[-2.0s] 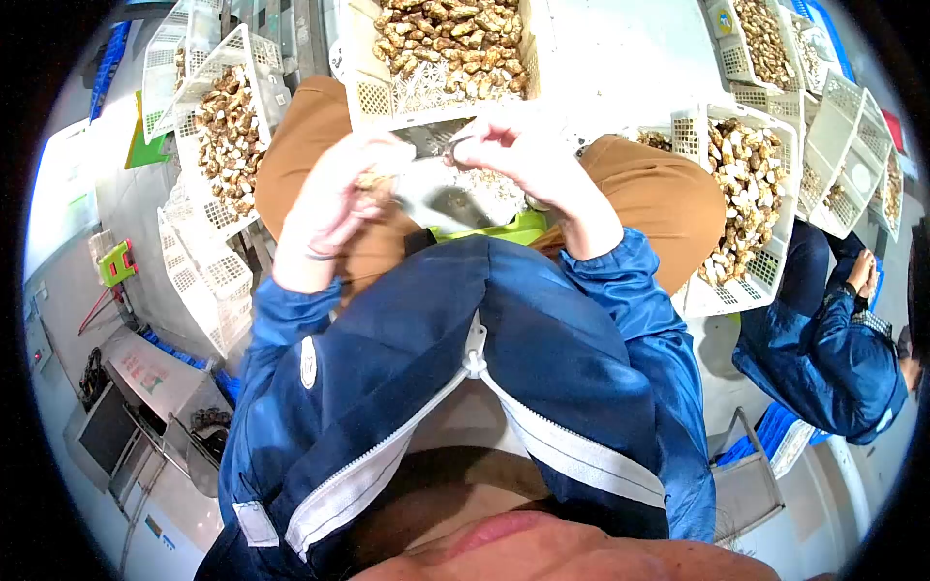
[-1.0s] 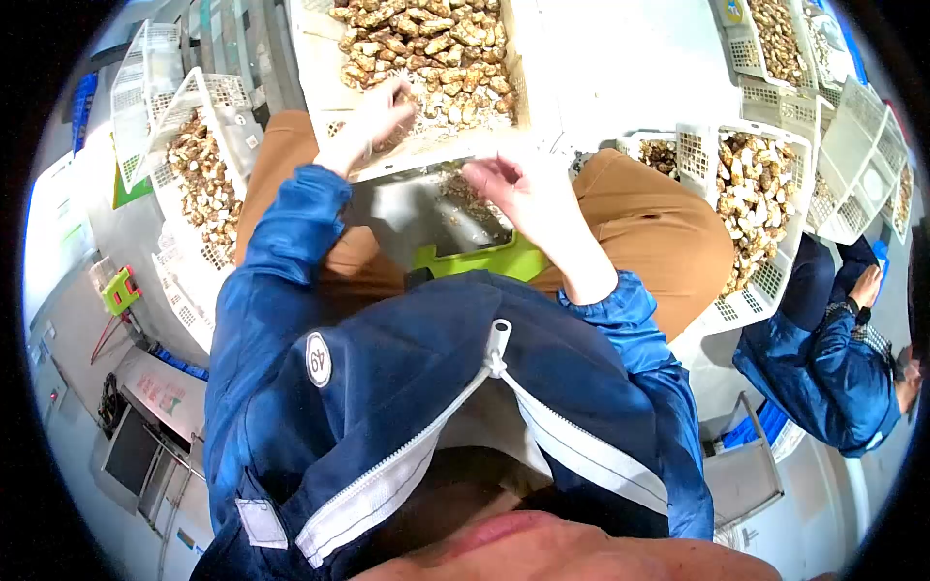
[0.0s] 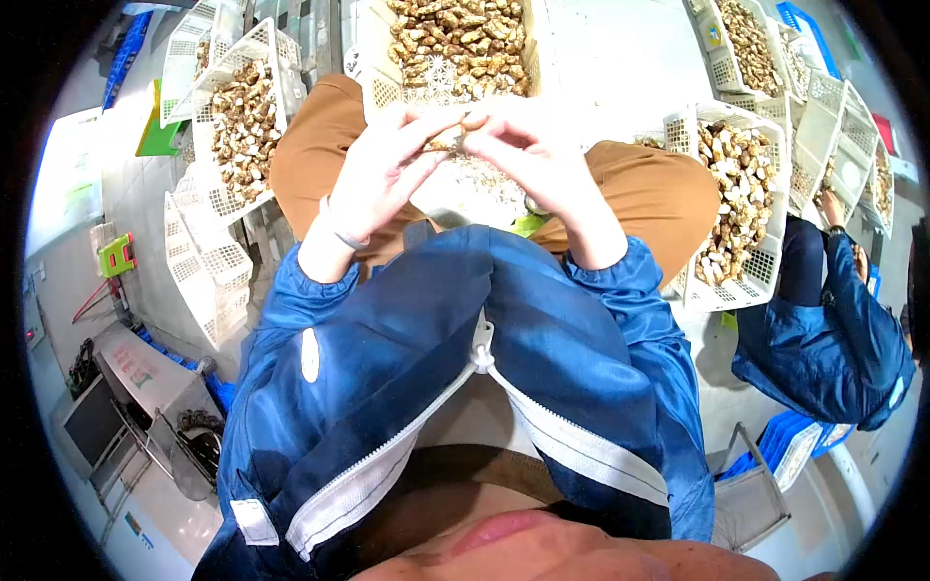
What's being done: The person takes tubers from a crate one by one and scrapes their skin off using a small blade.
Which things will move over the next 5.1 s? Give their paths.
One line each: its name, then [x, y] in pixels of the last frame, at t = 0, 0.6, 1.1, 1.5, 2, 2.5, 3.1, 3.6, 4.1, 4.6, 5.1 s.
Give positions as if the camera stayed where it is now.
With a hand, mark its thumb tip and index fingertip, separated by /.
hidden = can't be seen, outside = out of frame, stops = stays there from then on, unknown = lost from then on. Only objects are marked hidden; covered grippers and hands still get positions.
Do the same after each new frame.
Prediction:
small metal blade: [459, 134] [465, 117] [465, 109] [474, 112] [462, 128] [454, 147] [476, 101] [482, 88] [465, 121] [475, 115] [469, 121]
small brown tuber: hidden hidden hidden hidden hidden hidden hidden [427, 82] [444, 126] stops
left hand: [443, 159]/[457, 117] [447, 137]/[458, 112] [441, 116]/[458, 105] [434, 113]/[458, 110] [433, 124]/[455, 125] [218, 149]/[228, 140] [418, 84]/[418, 77] [416, 65]/[447, 61] [428, 129]/[454, 99] [428, 122]/[453, 102] [452, 140]/[462, 107]
right hand: [476, 140]/[480, 141] [481, 120]/[484, 126] [480, 118]/[484, 125] [481, 118]/[488, 124] [470, 125]/[472, 125] [459, 147]/[471, 144] [481, 105]/[493, 111] [492, 86]/[496, 92] [482, 132]/[490, 129] [488, 125]/[490, 123] [480, 131]/[484, 126]

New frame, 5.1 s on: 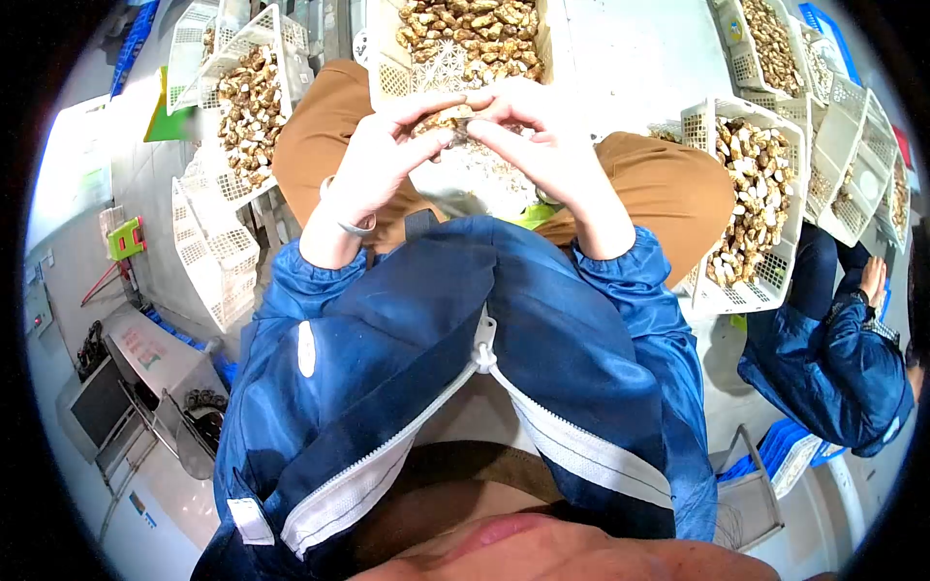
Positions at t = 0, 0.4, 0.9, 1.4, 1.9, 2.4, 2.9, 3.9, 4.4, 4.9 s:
small metal blade: [469, 113] [479, 95] [472, 107] [469, 113] [476, 101] [472, 116] [483, 82] [500, 106] [489, 129] [497, 102]
small brown tuber: [443, 119] [445, 116] [443, 110] [445, 119] [437, 119] [298, 94] hidden hidden hidden hidden
left hand: [452, 134]/[464, 98] [453, 131]/[462, 92] [445, 125]/[450, 81] [458, 132]/[455, 83] [441, 130]/[441, 82] [310, 108]/[291, 73] [430, 56]/[424, 48] [460, 145]/[474, 108] [453, 148]/[459, 116] [454, 114]/[472, 108]
right hand: [481, 125]/[485, 119] [487, 112]/[490, 112] [485, 118]/[485, 115] [484, 119]/[490, 118] [486, 107]/[491, 113] [484, 118]/[489, 125] [489, 86]/[499, 92] [500, 128]/[506, 130] [507, 124]/[504, 129] [506, 105]/[509, 112]

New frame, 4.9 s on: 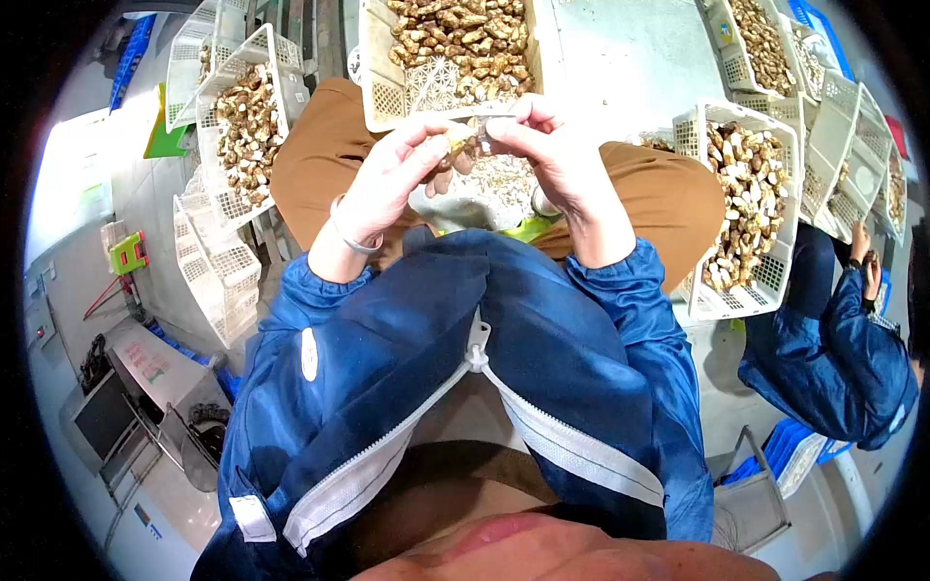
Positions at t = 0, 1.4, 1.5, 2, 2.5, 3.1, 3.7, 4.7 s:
small metal blade: [482, 128] [479, 91] [481, 92] [463, 114] [477, 138] [485, 122] [488, 117] [478, 132]
small brown tuber: hidden hidden hidden [443, 124] [447, 144] [445, 135] [452, 131] hidden
left hand: [442, 140]/[460, 133] [412, 47]/[404, 41] [418, 48]/[410, 39] [436, 105]/[452, 96] [458, 158]/[452, 112] [442, 152]/[444, 83] [448, 129]/[458, 107] [285, 96]/[299, 86]
right hand: [491, 131]/[495, 137] [482, 98]/[492, 104] [485, 97]/[493, 102] [475, 124]/[483, 122] [485, 150]/[492, 150] [488, 131]/[493, 136] [492, 123]/[493, 128] [482, 143]/[492, 140]

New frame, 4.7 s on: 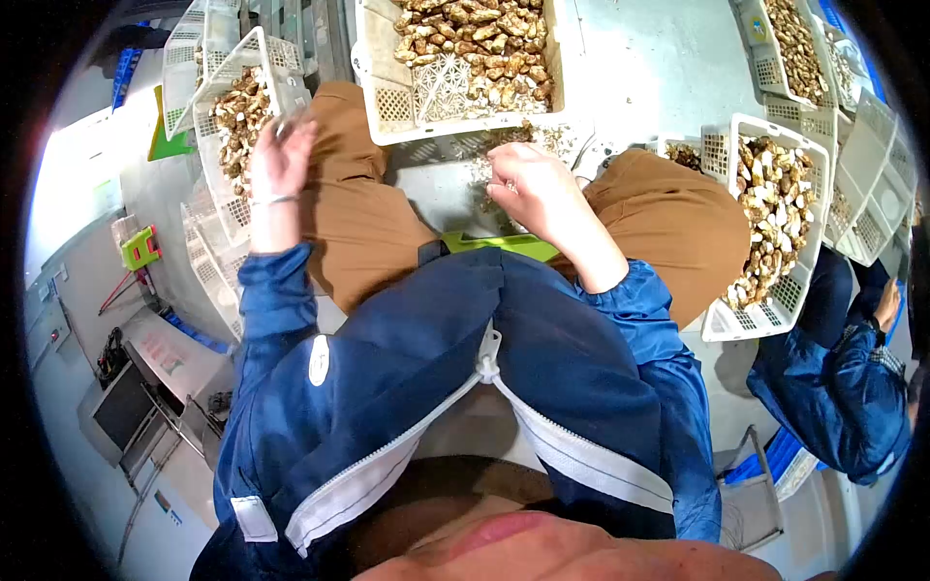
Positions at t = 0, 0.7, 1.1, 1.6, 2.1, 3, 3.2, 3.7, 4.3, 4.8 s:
small metal blade: [490, 171] [500, 143] [491, 174] [496, 232] [492, 214] [502, 212] [492, 218] [501, 190] [484, 166] [471, 144]
small brown tuber: hidden [437, 56] [445, 163] [444, 219] [461, 204] [464, 214] [464, 205] [462, 197] [371, 190] hidden
left hand: [276, 122]/[291, 107] [435, 68]/[433, 56] [442, 181]/[447, 132] [413, 227]/[467, 182] [428, 200]/[480, 174] [463, 229]/[474, 184] [456, 210]/[480, 188] [444, 187]/[478, 190] [334, 179]/[354, 177] [401, 43]/[389, 32]
right hand: [494, 184]/[505, 181] [508, 152]/[518, 154] [502, 190]/[508, 186] [517, 255]/[531, 246] [508, 232]/[520, 224] [513, 219]/[514, 217] [509, 224]/[511, 222] [510, 201]/[507, 196] [491, 175]/[497, 178] [477, 150]/[493, 153]

